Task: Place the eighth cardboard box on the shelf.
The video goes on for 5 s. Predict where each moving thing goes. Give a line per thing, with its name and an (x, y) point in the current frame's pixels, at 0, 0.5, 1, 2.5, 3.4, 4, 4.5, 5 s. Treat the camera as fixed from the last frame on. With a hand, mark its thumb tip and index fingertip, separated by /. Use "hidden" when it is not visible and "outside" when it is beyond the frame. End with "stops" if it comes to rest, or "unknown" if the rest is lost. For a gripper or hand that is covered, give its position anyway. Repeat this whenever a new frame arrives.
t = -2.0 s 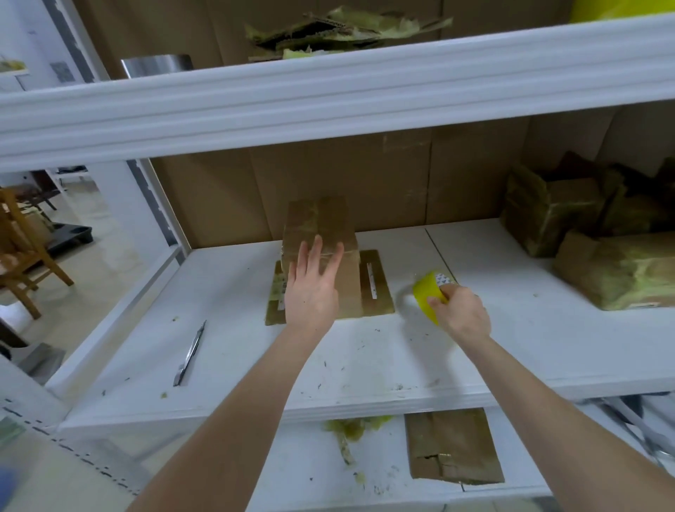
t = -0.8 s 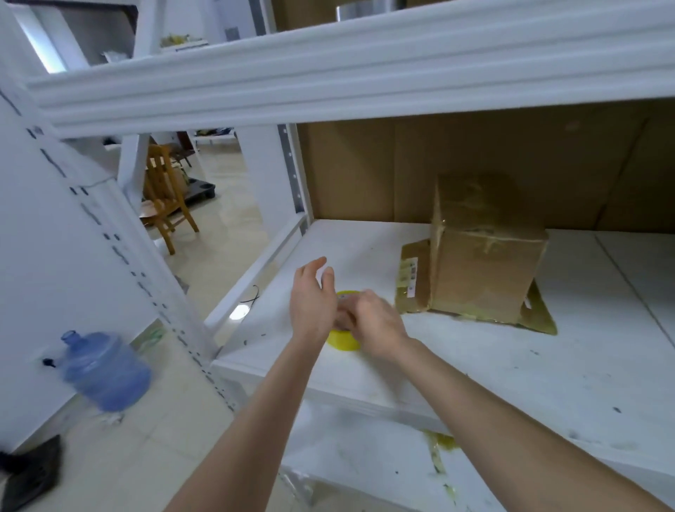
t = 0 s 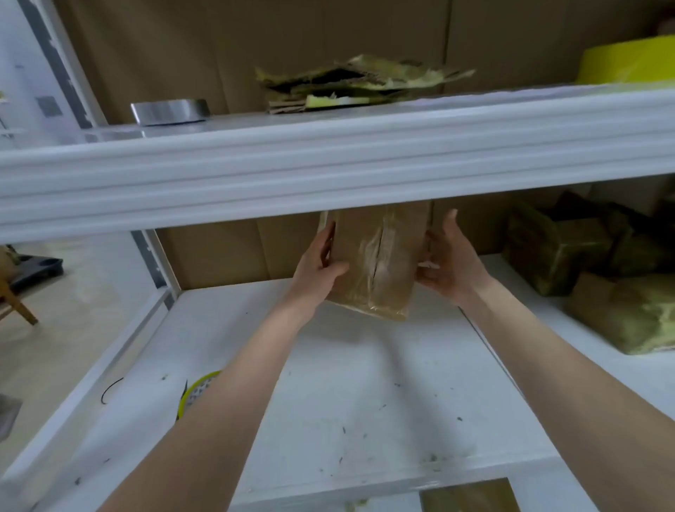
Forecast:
tall plain cardboard box: (374, 259) (447, 253) (437, 298) (405, 274) stops
long low cardboard box: (628, 311) (628, 311) (628, 311) (657, 313) (531, 318) (504, 304) (441, 280) (449, 279)
left hand: (345, 267)/(335, 225) (406, 266)/(392, 247) (409, 334)/(395, 314) outside/(635, 252) (532, 352)/(528, 307) (585, 345)/(523, 323) (456, 320)/(440, 304) (578, 235)/(528, 243)
right hand: (447, 208)/(413, 230) (478, 283)/(472, 264) (457, 322)/(465, 315) outside (610, 329)/(616, 300) (556, 337)/(551, 303) (459, 300)/(460, 281) (606, 277)/(606, 269)

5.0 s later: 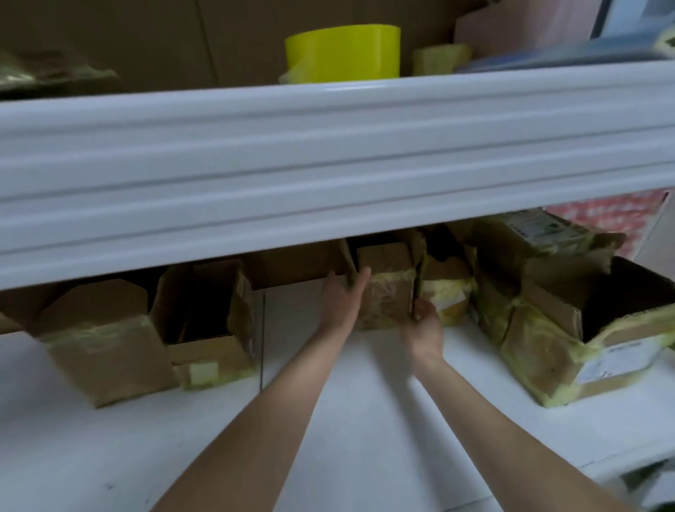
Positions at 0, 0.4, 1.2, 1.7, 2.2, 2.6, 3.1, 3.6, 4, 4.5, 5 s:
small taped cardboard box: (384, 283) (352, 297) (277, 295) stops
narrow cardboard box with small white sticker: (445, 280) (445, 280) (442, 278) (393, 292) (332, 288) stops
large cardboard box with shipping label: (591, 327) (591, 327) (591, 327) (591, 327) (591, 327) (591, 327) (651, 337) (498, 338) (245, 401) (152, 394) (152, 394)
left hand: (365, 267)/(334, 273) (310, 279)/(316, 293) (440, 270)/(395, 262) (373, 283)/(372, 289) (352, 336)/(348, 317) (468, 363)/(455, 337) (605, 373)/(543, 329) (467, 387)/(430, 364) (213, 442)/(159, 433) (173, 461)/(155, 442) (433, 353)/(406, 325)
right hand: (402, 314)/(410, 301) (371, 304)/(383, 291) (447, 306)/(472, 286) (417, 298)/(416, 289) (383, 319)/(389, 300) (523, 353)/(518, 372) (635, 354)/(658, 324) (528, 372)/(555, 348) (311, 396)/(321, 371) (256, 402)/(267, 367) (462, 343)/(467, 326)

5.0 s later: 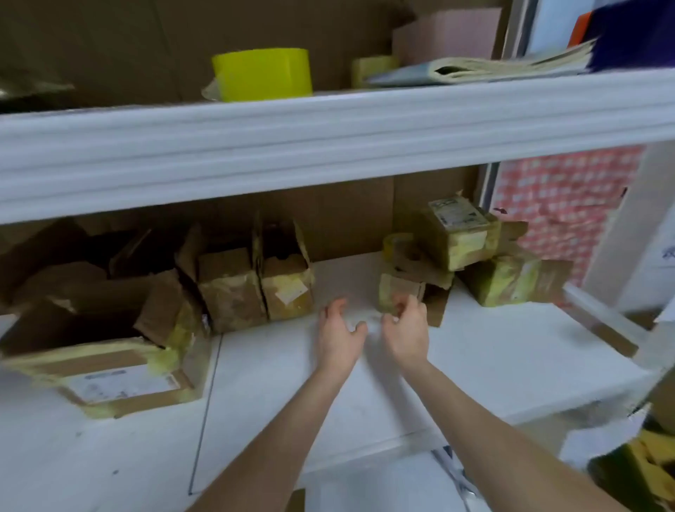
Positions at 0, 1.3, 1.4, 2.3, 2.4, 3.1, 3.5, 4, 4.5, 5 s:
medium cardboard box with stamped label: (460, 230) (431, 225) (405, 236) (236, 331) (220, 334) (200, 342) stops
small open cardboard box: (415, 287) (415, 287) (415, 287) (415, 287) (415, 287) (423, 275) (431, 276) (364, 284) (342, 269) (349, 266)
long cardboard box with label and barcode: (512, 274) (512, 274) (512, 274) (512, 274) (512, 274) (512, 274) (512, 274) (512, 274) (512, 274) (495, 266)
left hand: (362, 323)/(342, 300) (406, 206)/(381, 197) (389, 219)/(369, 203) (221, 383)/(201, 359) (217, 387)/(198, 362) (419, 301)/(386, 261) (413, 244)/(405, 262) (329, 278)/(334, 287) (345, 324)/(339, 311) (492, 260)/(486, 233)
right hand: (388, 315)/(395, 301) (450, 235)/(466, 225) (438, 260)/(450, 230) (265, 349)/(274, 326) (252, 356)/(258, 328) (436, 303)/(441, 294) (439, 301)/(458, 303) (386, 285)/(396, 279) (360, 286)/(367, 283) (496, 298)/(498, 292)

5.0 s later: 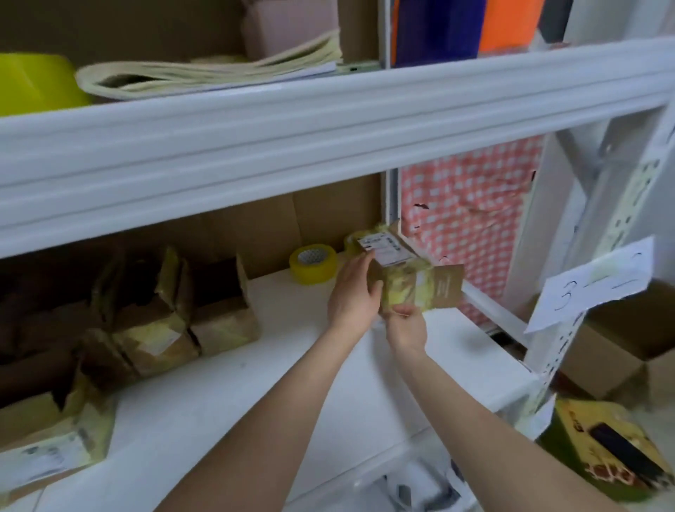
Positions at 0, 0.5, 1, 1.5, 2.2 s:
long cardboard box with label and barcode: (403, 272) (372, 269) (344, 300) (300, 326) (224, 354)
left hand: (376, 278)/(369, 248) (359, 299)/(357, 285) (331, 337)/(324, 315) (212, 383)/(194, 364) (163, 426)/(117, 403)
right hand: (389, 317)/(391, 309) (429, 314)/(444, 304) (382, 323)/(371, 313) (325, 347)/(324, 339) (246, 363)/(271, 344)

